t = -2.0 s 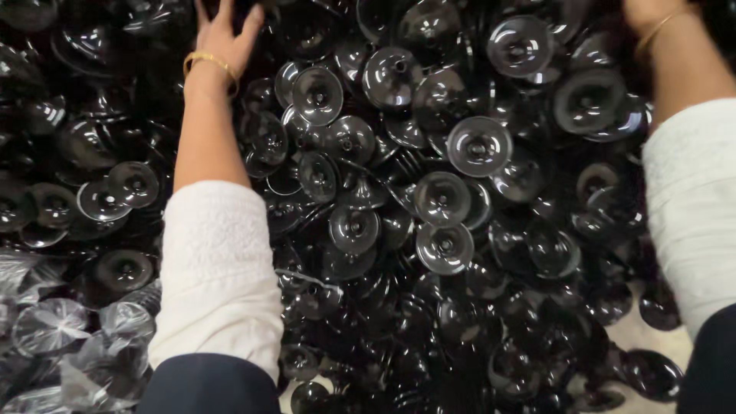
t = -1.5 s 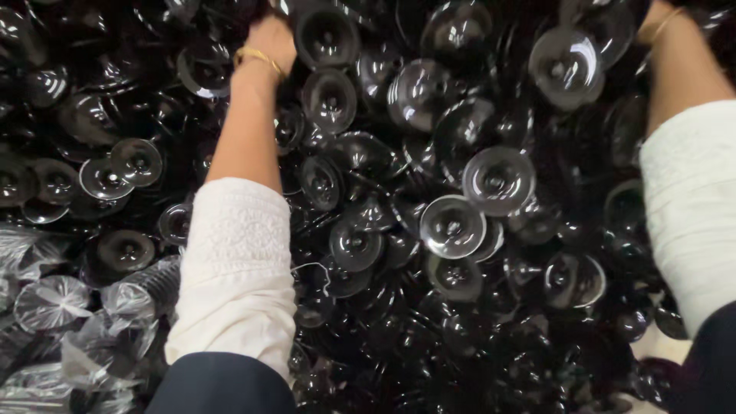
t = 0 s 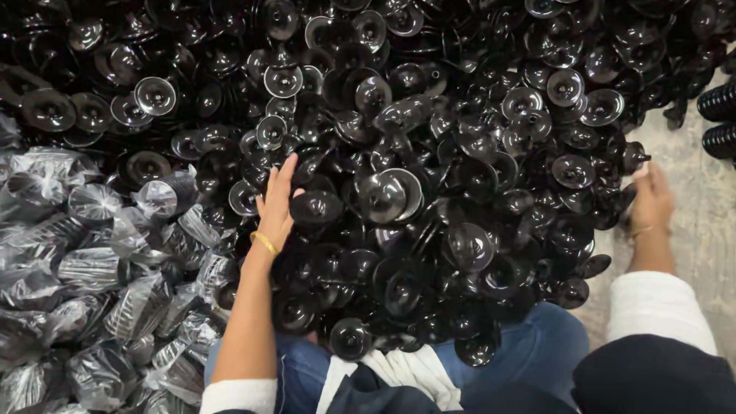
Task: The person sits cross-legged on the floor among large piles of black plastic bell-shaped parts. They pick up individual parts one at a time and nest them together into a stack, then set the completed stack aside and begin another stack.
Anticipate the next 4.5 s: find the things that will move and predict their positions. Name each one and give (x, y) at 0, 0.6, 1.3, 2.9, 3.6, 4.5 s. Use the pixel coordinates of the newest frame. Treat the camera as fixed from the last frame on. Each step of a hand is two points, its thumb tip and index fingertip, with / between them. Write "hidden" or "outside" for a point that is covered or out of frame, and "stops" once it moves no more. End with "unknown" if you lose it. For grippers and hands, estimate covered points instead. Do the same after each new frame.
heap of loose black plastic parts: (437, 224) (400, 234) (389, 247) (394, 278) (409, 272) (409, 272)
left hand: (307, 191)/(295, 157) (300, 179)/(289, 149) (277, 195)/(264, 164) unknown
right hand: (638, 159)/(639, 140) (493, 209)/(466, 177) (478, 205)/(468, 185) (493, 295)/(490, 280) (569, 272)/(565, 248) (578, 339)/(574, 335)

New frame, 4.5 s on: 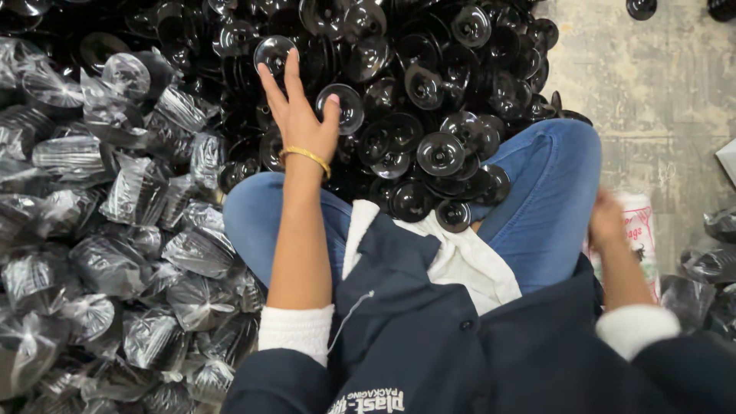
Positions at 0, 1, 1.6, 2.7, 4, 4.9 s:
left hand: (334, 99)/(290, 49) (343, 100)/(316, 49) (357, 91)/(340, 41) (298, 96)/(293, 63) (298, 84)/(286, 74) unknown
right hand: (580, 191)/(576, 192) (532, 293)/(530, 295) (538, 313)/(517, 318) (551, 100)/(557, 79) (486, 136)/(489, 107) (619, 248)/(608, 253)

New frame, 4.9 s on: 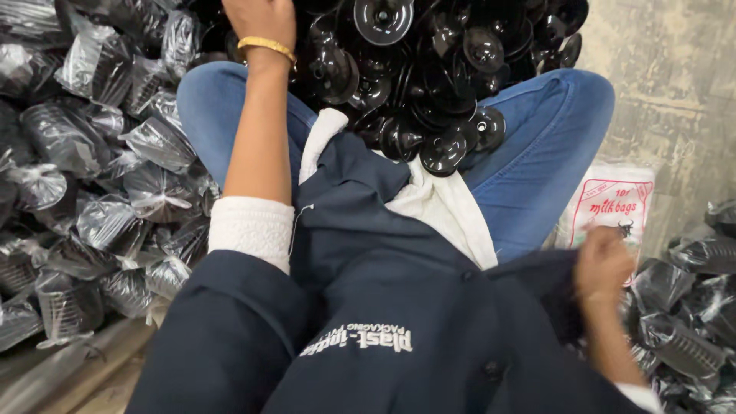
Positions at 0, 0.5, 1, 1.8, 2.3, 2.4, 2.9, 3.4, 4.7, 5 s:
stack of nested black plastic parts: hidden hidden hidden hidden (333, 33) (320, 37) (323, 3) outside outside (321, 1)
black plastic bell-shaped part: (383, 16) (383, 16) (383, 16) (383, 16) (383, 16) (383, 16) outside hidden hidden hidden
right hand: (600, 228)/(588, 232) (433, 167)/(439, 165) (518, 60)/(520, 42) (447, 74)/(464, 64) (353, 71)/(344, 50) (371, 61)/(359, 29) outside (356, 50)/outside (446, 36)/(441, 8) (384, 45)/(377, 34)

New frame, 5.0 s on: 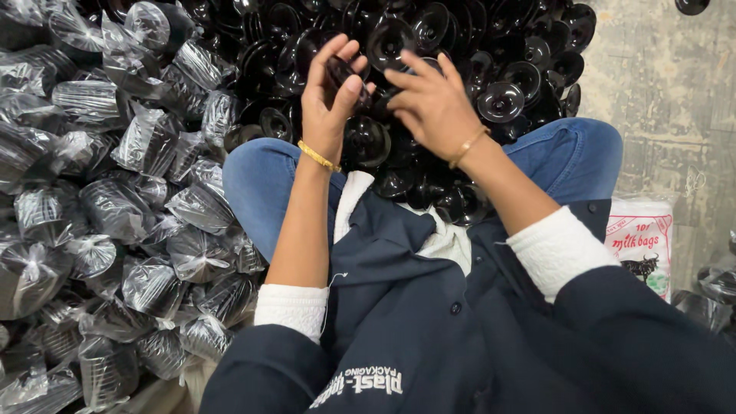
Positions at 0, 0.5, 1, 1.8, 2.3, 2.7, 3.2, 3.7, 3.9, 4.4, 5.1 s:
stack of nested black plastic parts: (346, 78) (354, 87) (358, 83) (385, 93) (387, 95) (394, 94) (376, 80) (382, 89) (392, 98) (387, 100) (389, 92)
black plastic bell-shaped part: (500, 102) (500, 102) (500, 102) (500, 102) (500, 102) (500, 102) (500, 102) (503, 79) (441, 65) hidden hidden
left hand: (356, 78)/(340, 37) (360, 91)/(349, 48) (376, 90)/(357, 45) (401, 115)/(383, 57) (403, 121)/(388, 61) (400, 124)/(390, 61) (393, 99)/(367, 50) (394, 106)/(386, 52) (396, 113)/(395, 65) (376, 98)/(387, 62) (371, 87)/(380, 59)
right hand: (403, 109)/(397, 101) (375, 111)/(366, 87) (406, 58)/(406, 22) (419, 105)/(410, 76) (414, 103)/(409, 75) (402, 108)/(409, 73) (427, 97)/(432, 66) (523, 91)/(522, 74) (462, 84)/(459, 64) (443, 119)/(417, 89) (431, 86)/(428, 76)

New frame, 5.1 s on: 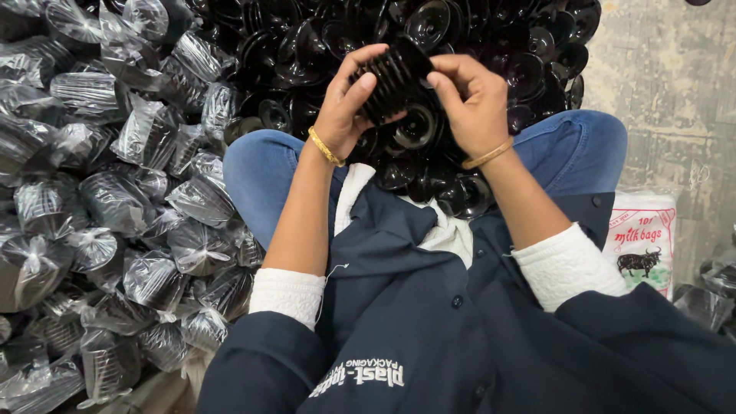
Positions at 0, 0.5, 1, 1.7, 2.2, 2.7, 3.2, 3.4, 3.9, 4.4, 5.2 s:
stack of nested black plastic parts: (391, 82) (385, 93) (375, 80) (446, 90) outside outside outside outside hidden hidden hidden
stack of nested black plastic parts: hidden hidden hidden hidden hidden hidden hidden hidden (379, 117) (378, 113) (344, 101)
left hand: (372, 78)/(381, 49) (374, 84)/(382, 55) (355, 71)/(367, 46) (391, 69)/(429, 79) (388, 101)/(380, 78) (365, 112)/(366, 84) (353, 99)/(354, 83) (383, 115)/(379, 77) (405, 139)/(388, 73) (405, 137)/(381, 69) (364, 102)/(343, 69)
right hand: (434, 77)/(430, 67) (425, 105)/(424, 88) (435, 57)/(436, 42) (448, 134)/(487, 70) (630, 121)/(700, 111) (665, 49)/(686, 36) (436, 145)/(429, 129) (447, 113)/(457, 95) (401, 143)/(393, 116) (408, 130)/(404, 107) (420, 119)/(422, 103)

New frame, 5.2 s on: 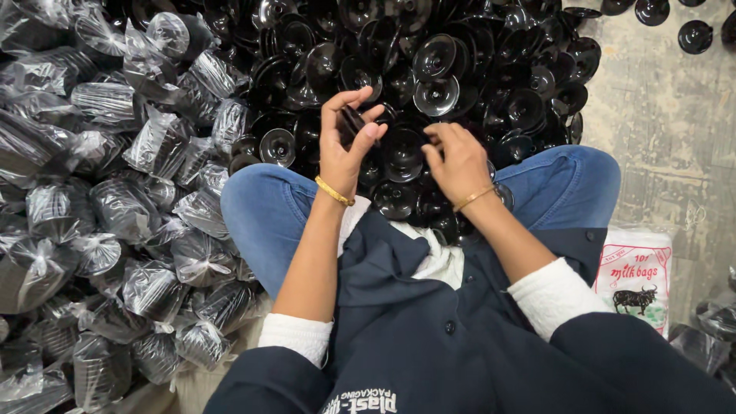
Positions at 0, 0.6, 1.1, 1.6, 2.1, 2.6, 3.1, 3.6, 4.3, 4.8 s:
stack of nested black plastic parts: (354, 124) (378, 133) (380, 132) (380, 138) (390, 132) (385, 140) (376, 133) (380, 132) (394, 132) (395, 141)
black plastic bell-shaped part: (436, 94) (436, 94) (436, 94) (438, 97) (404, 126) hidden hidden hidden hidden hidden
left hand: (374, 126)/(356, 93) (399, 145)/(387, 109) (397, 146)/(382, 93) (408, 152)/(391, 105) (412, 153)/(392, 99) (410, 155)/(392, 107) (401, 141)/(377, 105) (405, 145)/(379, 95) (383, 131)/(386, 97) (382, 133)/(396, 112)
right hand: (427, 144)/(429, 129) (442, 137)/(444, 128) (410, 146)/(402, 134) (453, 124)/(448, 105) (422, 142)/(421, 134) (412, 159)/(407, 150) (431, 99)/(450, 71) (437, 117)/(434, 101) (411, 157)/(403, 118) (415, 157)/(406, 126)

